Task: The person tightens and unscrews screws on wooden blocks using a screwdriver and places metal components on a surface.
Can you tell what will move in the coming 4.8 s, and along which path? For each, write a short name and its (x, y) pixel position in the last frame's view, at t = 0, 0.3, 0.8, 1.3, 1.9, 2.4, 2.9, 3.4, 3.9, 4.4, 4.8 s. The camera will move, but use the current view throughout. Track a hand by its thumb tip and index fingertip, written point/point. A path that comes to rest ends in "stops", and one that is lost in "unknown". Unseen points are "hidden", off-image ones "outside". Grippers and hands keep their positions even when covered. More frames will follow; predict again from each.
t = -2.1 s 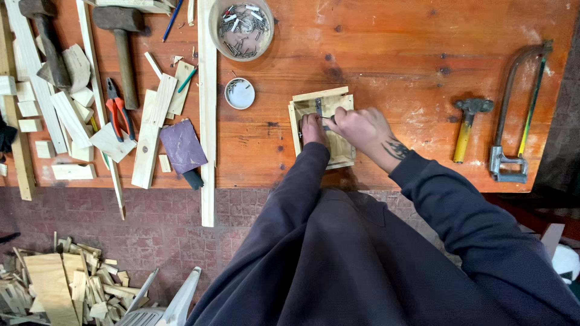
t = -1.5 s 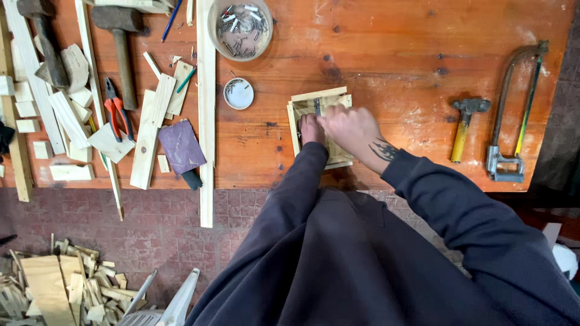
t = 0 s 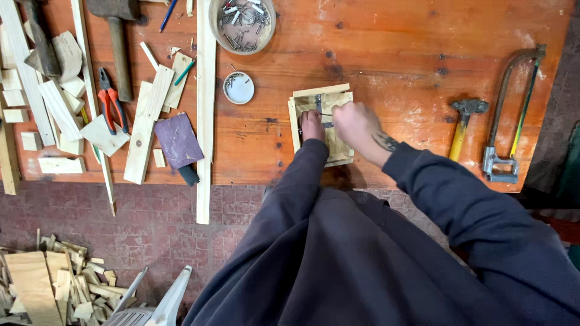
small wooden box with metal brackets: (324, 127) (325, 127) (324, 128) (322, 127) (324, 127) (320, 127) (321, 127) (318, 127) (314, 125) (319, 114) (319, 114)
screwdriver with black and green handle: (329, 115) (329, 116) (326, 115) (351, 121) (378, 124) (359, 117) stops
left hand: (320, 116)/(318, 114) (321, 115)/(319, 114) (321, 115)/(319, 114) (319, 118)/(316, 115) (315, 110)/(318, 95) (303, 97)/(314, 84) (300, 96)/(312, 85) (297, 97)/(306, 88) (302, 98)/(297, 70) (259, 160)/(256, 153) (245, 162)/(243, 156)
right hand: (343, 123)/(343, 123) (341, 123)/(339, 126) (341, 122)/(342, 125) (352, 127)/(362, 131) (381, 140)/(387, 137) (332, 128)/(348, 115) (340, 118)/(360, 109) (351, 111)/(357, 105) (327, 89)/(335, 79) (226, 78)/(229, 83) (227, 81)/(226, 84)

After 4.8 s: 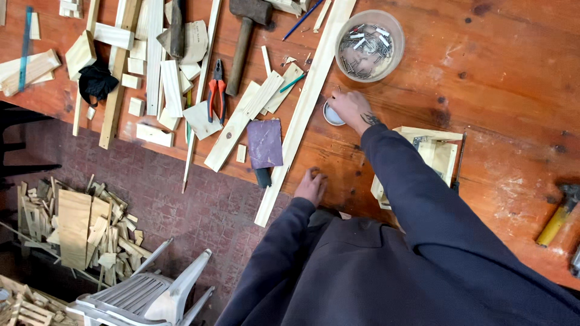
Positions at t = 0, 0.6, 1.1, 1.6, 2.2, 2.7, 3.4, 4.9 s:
small wooden box with metal brackets: (428, 163) (428, 163) (428, 163) (418, 170) (420, 168) (419, 167) (424, 163) (413, 165)
small metal screw: hidden (339, 110) (369, 117) (424, 167) (418, 146) (415, 145) hidden hidden
left hand: (325, 183)/(325, 177) (343, 185)/(343, 178) (342, 175)/(343, 163) (414, 139)/(424, 120) (412, 138)/(415, 129) (412, 135)/(417, 128) (409, 162)/(420, 146) (407, 142)/(405, 139)
right hand: (335, 104)/(334, 106) (340, 114)/(341, 114) (368, 120)/(370, 119) (427, 165)/(429, 158) (421, 150)/(419, 145) (416, 146)/(418, 143) (408, 142)/(410, 140) (460, 195)/(474, 193)

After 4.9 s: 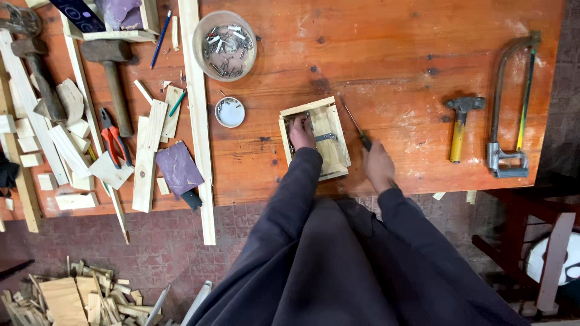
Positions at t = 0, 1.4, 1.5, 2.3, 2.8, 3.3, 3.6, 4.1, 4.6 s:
screwdriver with black and green handle: (360, 131) (330, 124) (327, 122) (316, 118) (318, 115) (315, 118) (323, 120) (317, 118) (320, 122)
right hand: (362, 150)/(375, 144) (334, 132)/(334, 125) (329, 128)/(333, 125) (325, 124)/(320, 126) (326, 122)/(322, 121) (322, 125)/(322, 121) (324, 125)/(335, 123) (323, 120)/(328, 123) (332, 131)/(334, 133)

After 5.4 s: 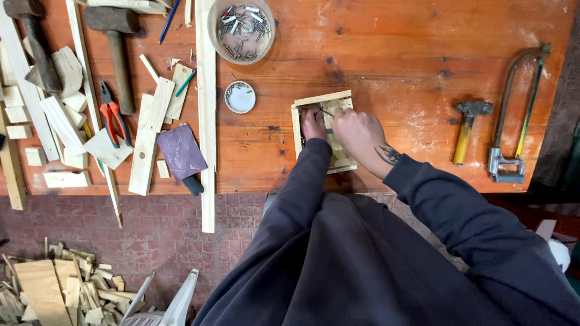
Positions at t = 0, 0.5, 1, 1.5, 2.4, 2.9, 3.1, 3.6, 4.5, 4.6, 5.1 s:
screwdriver with black and green handle: (331, 115) (329, 117) (324, 119) (324, 120) (415, 146) (398, 143) stops
left hand: (320, 114)/(318, 113) (320, 113)/(318, 112) (319, 115)/(318, 115) (319, 114)/(316, 114) (304, 125)/(298, 116) (289, 125)/(285, 121) (299, 133)/(296, 125) (290, 91)/(285, 80) (296, 122)/(289, 112) (299, 120)/(292, 109) (283, 125)/(278, 114)
right hand: (341, 122)/(342, 125) (341, 127)/(343, 129) (337, 122)/(337, 128) (338, 129)/(336, 133) (398, 149)/(404, 144) (349, 135)/(351, 131) (348, 134)/(346, 136) (378, 157)/(367, 163) (374, 127)/(371, 127) (370, 125)/(372, 125) (366, 147)/(368, 146)

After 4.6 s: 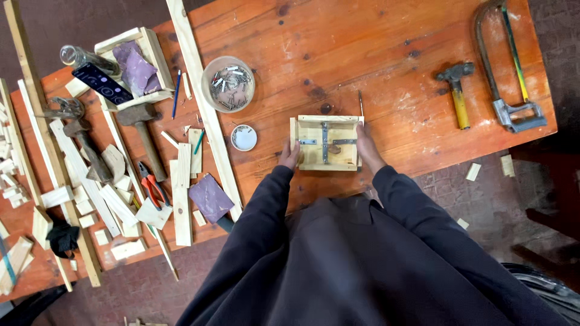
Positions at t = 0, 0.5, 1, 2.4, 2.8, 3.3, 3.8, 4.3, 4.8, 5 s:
left hand: (300, 138)/(293, 132) (290, 147)/(283, 140) (303, 157)/(288, 143) (305, 167)/(307, 154) (306, 170)/(308, 160) (310, 171)/(298, 141) (312, 128)/(301, 112) (301, 126)/(299, 117) (303, 125)/(301, 113) (308, 135)/(291, 105)
right hand: (359, 119)/(363, 119) (357, 137)/(364, 137) (360, 168)/(364, 127) (365, 157)/(356, 141) (364, 159)/(356, 146) (358, 157)/(362, 124) (348, 157)/(361, 127) (344, 157)/(360, 124) (347, 155)/(362, 125) (354, 157)/(356, 124)

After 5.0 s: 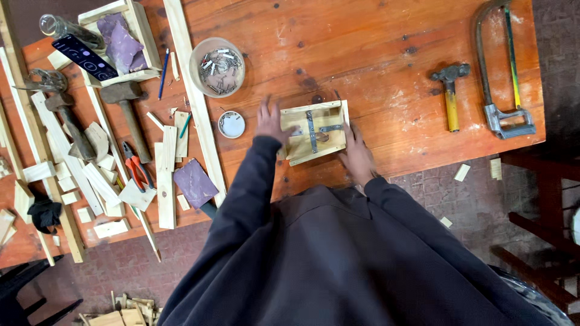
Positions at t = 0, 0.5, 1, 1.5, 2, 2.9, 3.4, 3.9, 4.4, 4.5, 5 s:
left hand: (296, 129)/(280, 97) (298, 156)/(297, 147) (304, 161)/(263, 137) (307, 162)/(283, 142) (306, 160)/(278, 143) (288, 174)/(285, 170) (287, 235)/(286, 226) (280, 247)/(275, 241) (273, 260)/(270, 257) (272, 264)/(268, 260) (267, 248)/(270, 251)
right hand: (340, 155)/(345, 122) (342, 156)/(341, 146) (343, 159)/(337, 140) (342, 156)/(334, 135) (341, 156)/(333, 141) (364, 158)/(378, 140) (402, 197)/(399, 191) (386, 197)/(384, 192) (384, 206)/(383, 203) (385, 206)/(385, 203) (390, 210)/(388, 207)

